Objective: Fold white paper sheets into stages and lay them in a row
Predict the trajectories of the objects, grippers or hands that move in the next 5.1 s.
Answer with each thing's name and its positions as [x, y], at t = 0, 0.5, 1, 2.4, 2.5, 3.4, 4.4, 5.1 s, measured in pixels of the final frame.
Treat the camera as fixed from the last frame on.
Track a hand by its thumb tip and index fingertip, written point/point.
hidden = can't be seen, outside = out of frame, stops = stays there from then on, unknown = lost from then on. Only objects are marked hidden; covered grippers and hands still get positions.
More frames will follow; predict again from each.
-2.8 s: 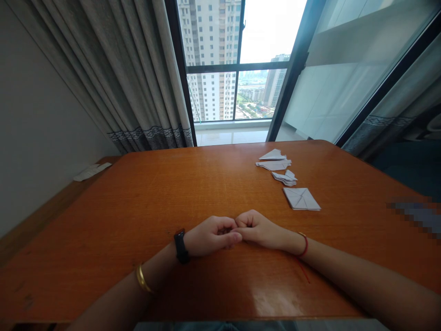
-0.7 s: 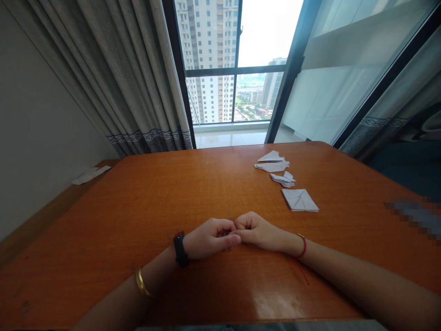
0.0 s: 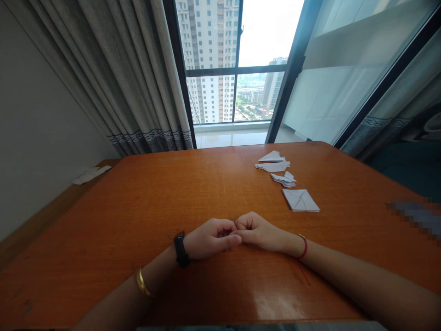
large white paper airplane: [274, 166] [274, 166] [274, 166] [274, 166] [274, 166] [274, 166] [274, 166] [193, 229]
triangular folded white paper: [272, 156] [272, 156] [272, 156] [272, 156] [272, 156] [272, 156] [272, 156] [204, 164]
pile of folded white papers: [284, 179] [284, 179] [284, 179] [230, 205] [222, 212] [221, 203] [214, 198] [216, 200]
square folded white paper: [301, 200] [301, 200] [301, 200] [301, 200] [301, 200] [237, 220] [222, 195] [228, 196]
left hand: [243, 240]/[234, 245] [242, 239]/[234, 246] [240, 232]/[232, 247] [231, 215]/[223, 186] [224, 209]/[218, 182] [226, 234]/[212, 197] [210, 195]/[209, 180] [207, 270]/[205, 209]
right hand: [230, 237]/[250, 237] [231, 237]/[251, 238] [230, 236]/[251, 237] [243, 202]/[231, 192] [250, 196]/[239, 187] [241, 184]/[239, 161] [216, 218]/[219, 192] [207, 167]/[209, 165]

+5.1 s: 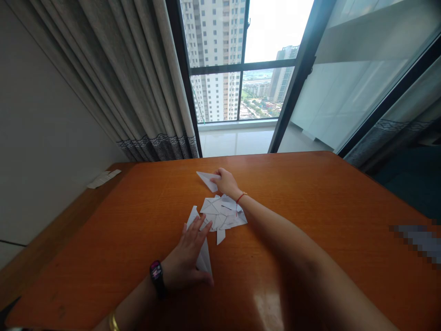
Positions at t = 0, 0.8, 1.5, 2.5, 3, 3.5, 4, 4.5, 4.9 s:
large white paper airplane: [201, 248] [202, 239] [195, 223] [156, 216] [150, 222] [146, 217] [165, 183] hidden hidden
triangular folded white paper: [209, 181] [220, 211] [221, 211] hidden hidden hidden hidden hidden hidden
pile of folded white papers: [220, 215] [218, 216] [215, 217] [176, 182] stops
left hand: [213, 283]/[210, 224] [196, 239]/[195, 229] [206, 210]/[202, 200] [176, 184]/[171, 173] [158, 212]/[148, 198] [153, 195]/[146, 200] [170, 177]/[158, 174] [205, 217]/[205, 219] [218, 231]/[214, 239]
right hand: [212, 179]/[214, 176] [228, 227]/[225, 206] [228, 228]/[226, 204] [253, 231]/[251, 212] [253, 232]/[251, 214] [253, 230]/[249, 215] [253, 228]/[250, 215] [253, 228]/[250, 215] [255, 224]/[251, 213]

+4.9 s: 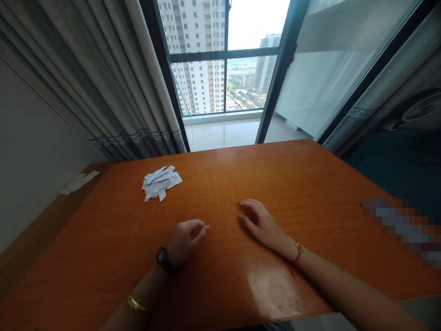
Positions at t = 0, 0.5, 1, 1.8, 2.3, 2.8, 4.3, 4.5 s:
left hand: [207, 227]/[204, 235] [204, 227]/[193, 239] [203, 227]/[195, 239] [203, 231]/[191, 241] [208, 235]/[196, 244] stops
right hand: [244, 216]/[240, 205] [245, 216]/[240, 212] [245, 217]/[241, 214] [247, 218]/[263, 228] stops

